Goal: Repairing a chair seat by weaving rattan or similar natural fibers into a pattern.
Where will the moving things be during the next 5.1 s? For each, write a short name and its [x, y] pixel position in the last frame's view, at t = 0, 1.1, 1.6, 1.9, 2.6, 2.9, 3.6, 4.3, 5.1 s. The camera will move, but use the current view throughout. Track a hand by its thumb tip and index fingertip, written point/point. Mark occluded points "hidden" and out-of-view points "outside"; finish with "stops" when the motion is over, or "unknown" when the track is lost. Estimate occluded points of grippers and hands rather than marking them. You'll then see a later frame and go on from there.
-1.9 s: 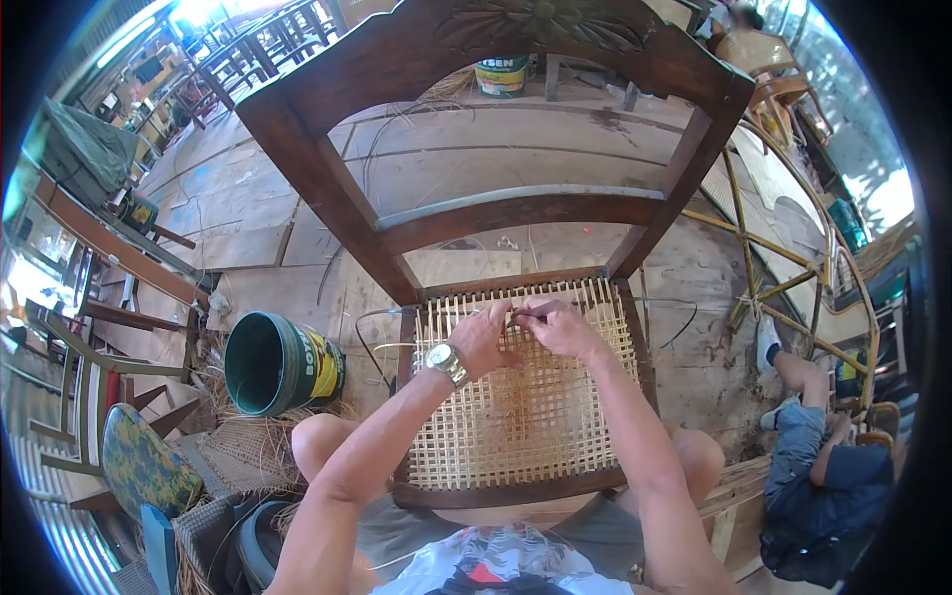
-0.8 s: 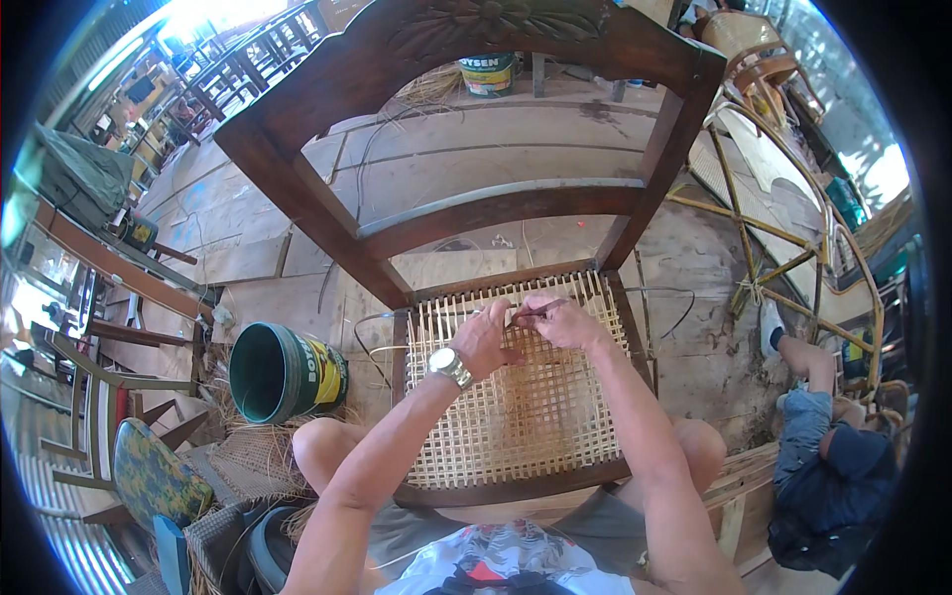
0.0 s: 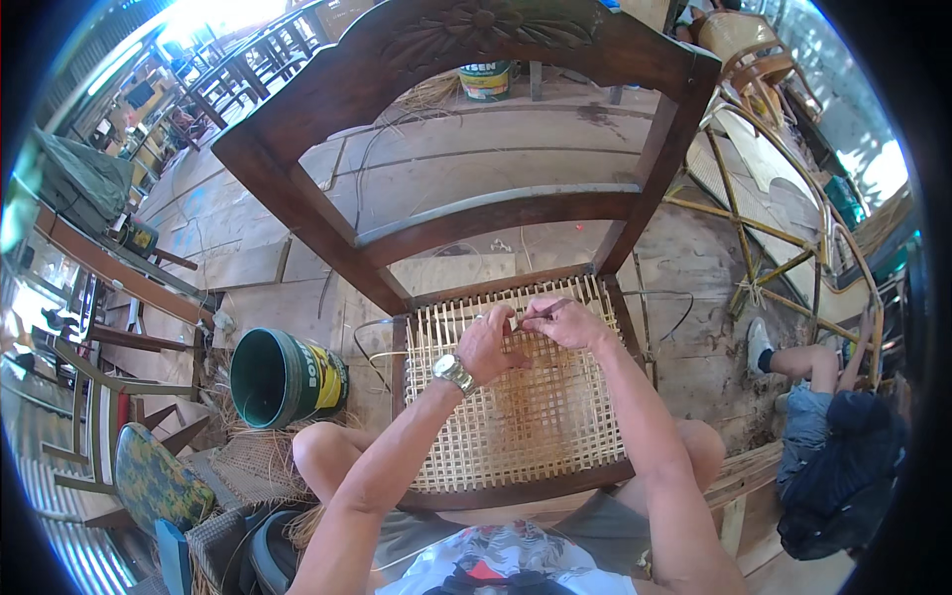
flat metal knife: [538, 314] [542, 328] [476, 355] [476, 354] [461, 361] [465, 344] [454, 328] [538, 311] [588, 317]
short rattan strand: [512, 320] [467, 347] [445, 351] [441, 346] [431, 350] [438, 345] [442, 346] [483, 339] [476, 341]
left hand: [528, 365]/[511, 314] [403, 358]/[383, 348] [401, 347]/[398, 356] [402, 347]/[400, 356] [402, 345]/[400, 353] [405, 343]/[404, 353] [397, 342]/[398, 341] [414, 340]/[396, 343] [382, 383]/[377, 385]
right hand: [525, 327]/[527, 325] [550, 313]/[525, 321] [457, 357]/[453, 354] [455, 352]/[446, 347] [443, 357]/[435, 352] [445, 349]/[439, 342] [432, 328]/[433, 323] [516, 316]/[514, 315] [560, 311]/[557, 310]

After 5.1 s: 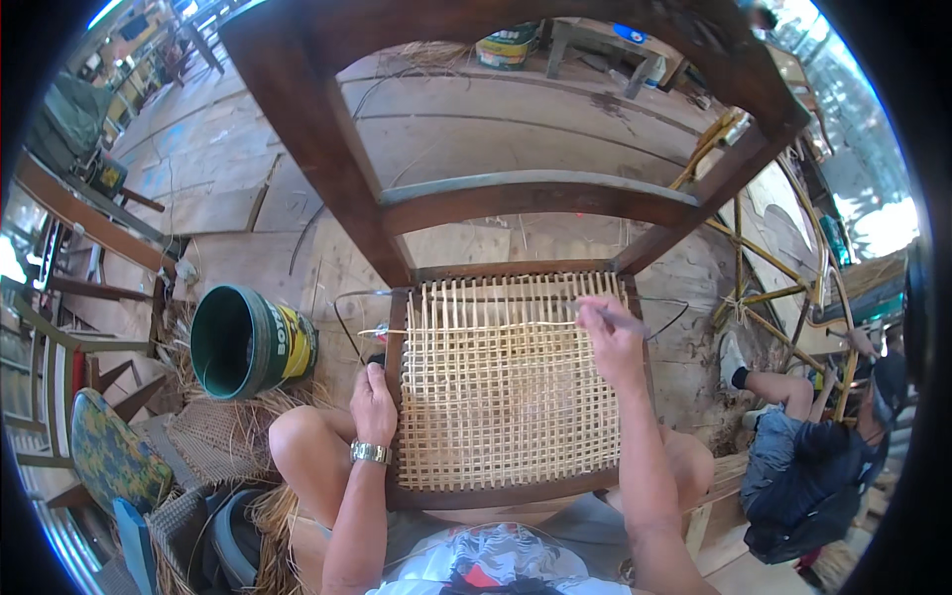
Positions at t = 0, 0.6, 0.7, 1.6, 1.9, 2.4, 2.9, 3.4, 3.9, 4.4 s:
flat metal knife: [613, 318] [490, 352] [487, 351] [517, 351] [568, 330] [552, 343] [589, 329] [608, 298] [588, 315] [566, 330]
short rattan strand: [491, 327] [459, 330] [462, 329] [483, 329] [486, 327] [503, 325] [501, 326] [502, 327] [502, 327] [490, 330]
left hand: [372, 360]/[363, 360] [390, 358]/[407, 374] [392, 356]/[407, 374] [390, 356]/[404, 376] [390, 356]/[406, 379] [388, 354]/[405, 378] [386, 358]/[380, 364] [536, 364]/[526, 338] [505, 369]/[495, 345] [395, 328]/[401, 329]
right hand: [585, 308]/[580, 305] [463, 347]/[467, 348] [463, 347]/[465, 346] [490, 346]/[495, 346] [522, 333]/[527, 338] [524, 339]/[527, 340] [563, 315]/[564, 315] [606, 292]/[600, 291] [572, 312]/[558, 330] [542, 331]/[544, 326]

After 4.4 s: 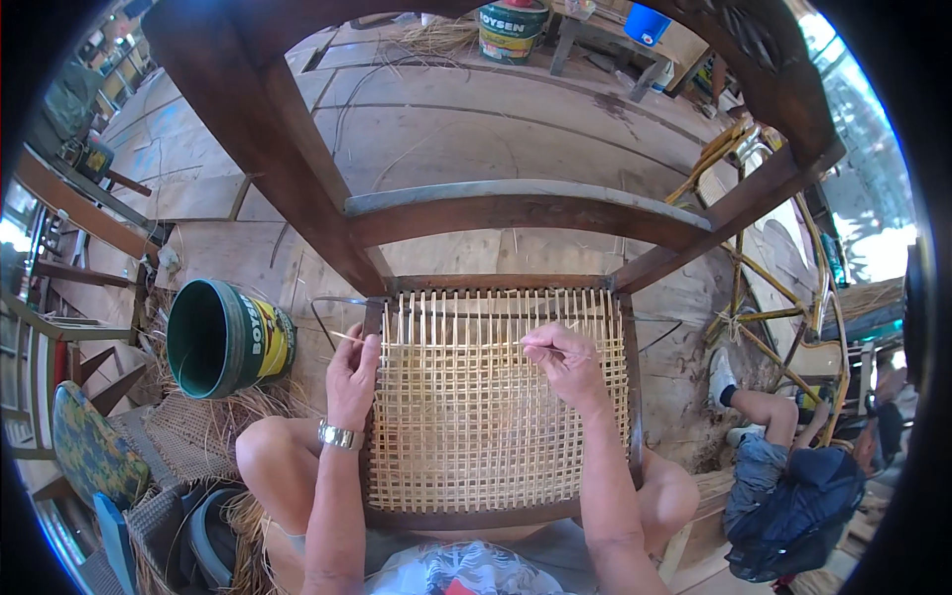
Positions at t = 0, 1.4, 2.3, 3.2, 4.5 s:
flat metal knife: [550, 351] [554, 357] [543, 341] [559, 337] [539, 334]
short rattan strand: [469, 347] [448, 346] [453, 346] [512, 333] [473, 342]
left hand: [368, 339]/[375, 339] [360, 336]/[362, 340] [359, 333]/[358, 343] [529, 386]/[514, 305] [498, 466]/[478, 410]
right hand: [525, 351]/[527, 345] [519, 354]/[527, 350] [521, 345]/[521, 343] [534, 338]/[535, 331] [516, 333]/[518, 327]

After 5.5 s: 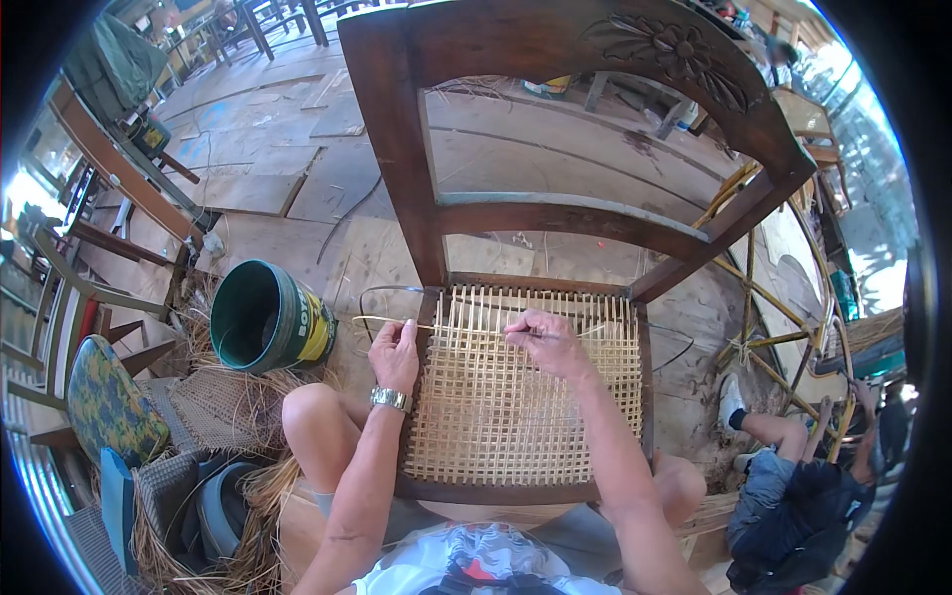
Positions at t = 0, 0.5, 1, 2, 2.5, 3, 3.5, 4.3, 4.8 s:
dark wooden chair with woven seat: [531, 375] [531, 375] [531, 375] [531, 375] [533, 373] [556, 349] [507, 334] [514, 348] [514, 348]
flat metal knife: [538, 335] [513, 341] [496, 349] [488, 354] stops
short rattan strand: [491, 333] [479, 331] [491, 330] [486, 275] stops
tied bundle of rattan strands: [274, 480] [274, 480] [274, 480] [274, 480] [274, 480] [274, 480] [274, 480] [274, 480] [280, 426]
left hand: [412, 321]/[412, 328] [408, 322]/[409, 331] [402, 321]/[405, 331] [424, 415]/[401, 392] [403, 361]/[402, 384] [432, 306]/[426, 324] [391, 335]/[373, 327] [294, 449]/[291, 447] [278, 441]/[269, 449]
right hand: [509, 336]/[509, 332] [493, 338]/[497, 337] [476, 332]/[480, 331] [573, 328]/[583, 333] [626, 353]/[620, 360] [651, 352]/[642, 358] [601, 315]/[608, 313] [694, 353]/[706, 344] [698, 389]/[697, 376]

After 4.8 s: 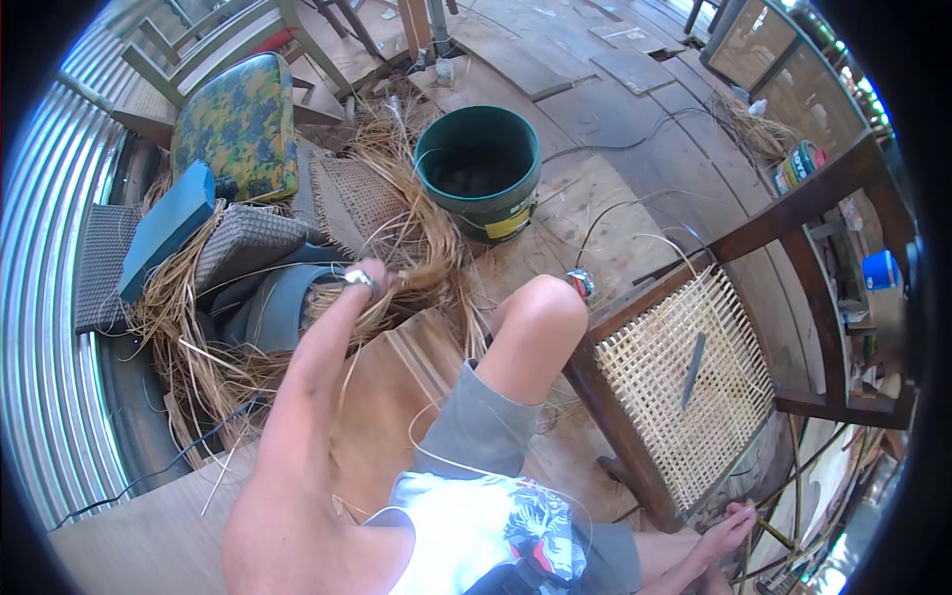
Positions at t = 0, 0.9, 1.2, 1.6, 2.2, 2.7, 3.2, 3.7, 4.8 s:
tied bundle of rattan strands: [424, 268] [433, 258] [433, 267] [413, 259] [382, 232] [364, 242] [353, 256] [646, 306] [646, 306]
long rattan strand: hidden hidden [486, 352] [474, 364] [547, 338] [501, 373] [569, 415] [632, 372] [679, 307]
left hand: [399, 277]/[379, 277] [453, 288]/[456, 295] [454, 295]/[454, 306] [420, 263]/[464, 273] [371, 228]/[382, 223] [327, 231]/[345, 226] [322, 241]/[339, 244] [468, 344]/[476, 294] outside
right hand: [749, 508]/[750, 499] [504, 398]/[505, 395] [487, 381]/[495, 382] [479, 402]/[482, 398] [791, 510]/[792, 509] [781, 461]/[794, 453] [694, 463]/[690, 464] [677, 451]/[673, 441] [723, 464]/[719, 469]

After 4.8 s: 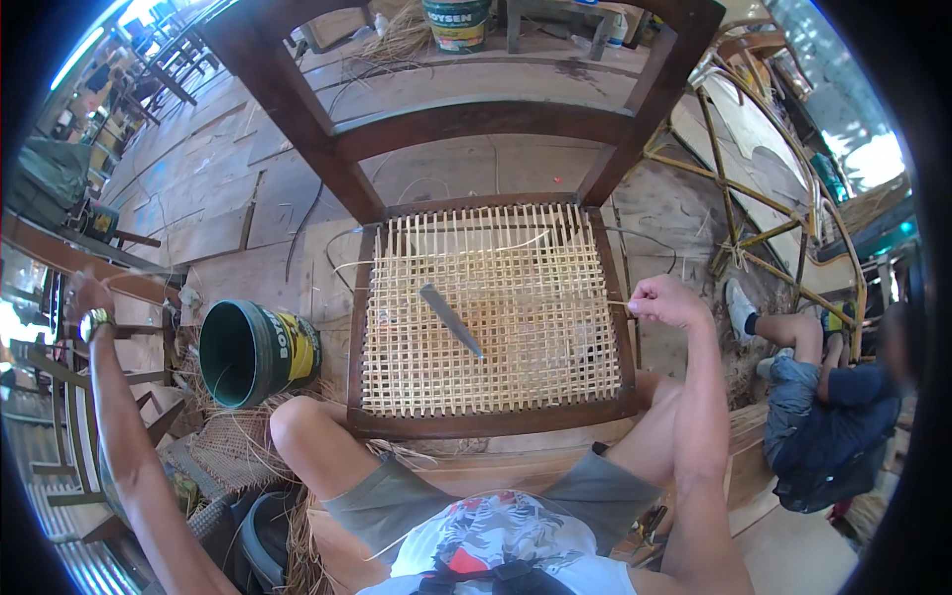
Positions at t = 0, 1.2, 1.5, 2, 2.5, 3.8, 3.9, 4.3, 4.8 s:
long rattan strand: [402, 295] [355, 273] [349, 271] [318, 296] [382, 287] [532, 300] [536, 298] [416, 293] [333, 268]
left hand: [111, 287]/[103, 286] [236, 264]/[242, 258] [234, 268]/[232, 260] [184, 315]/[182, 312] [180, 294]/[188, 308] [460, 286]/[452, 279] [455, 282]/[450, 275] [243, 278]/[236, 268] [180, 253]/[177, 247]
right hand: [631, 307]/[636, 312] [630, 304]/[639, 315] [620, 296]/[629, 304] [690, 268]/[689, 255] [629, 278]/[629, 281] [641, 325]/[652, 331] [643, 323]/[654, 328] [683, 319]/[693, 323] [681, 314]/[683, 318]

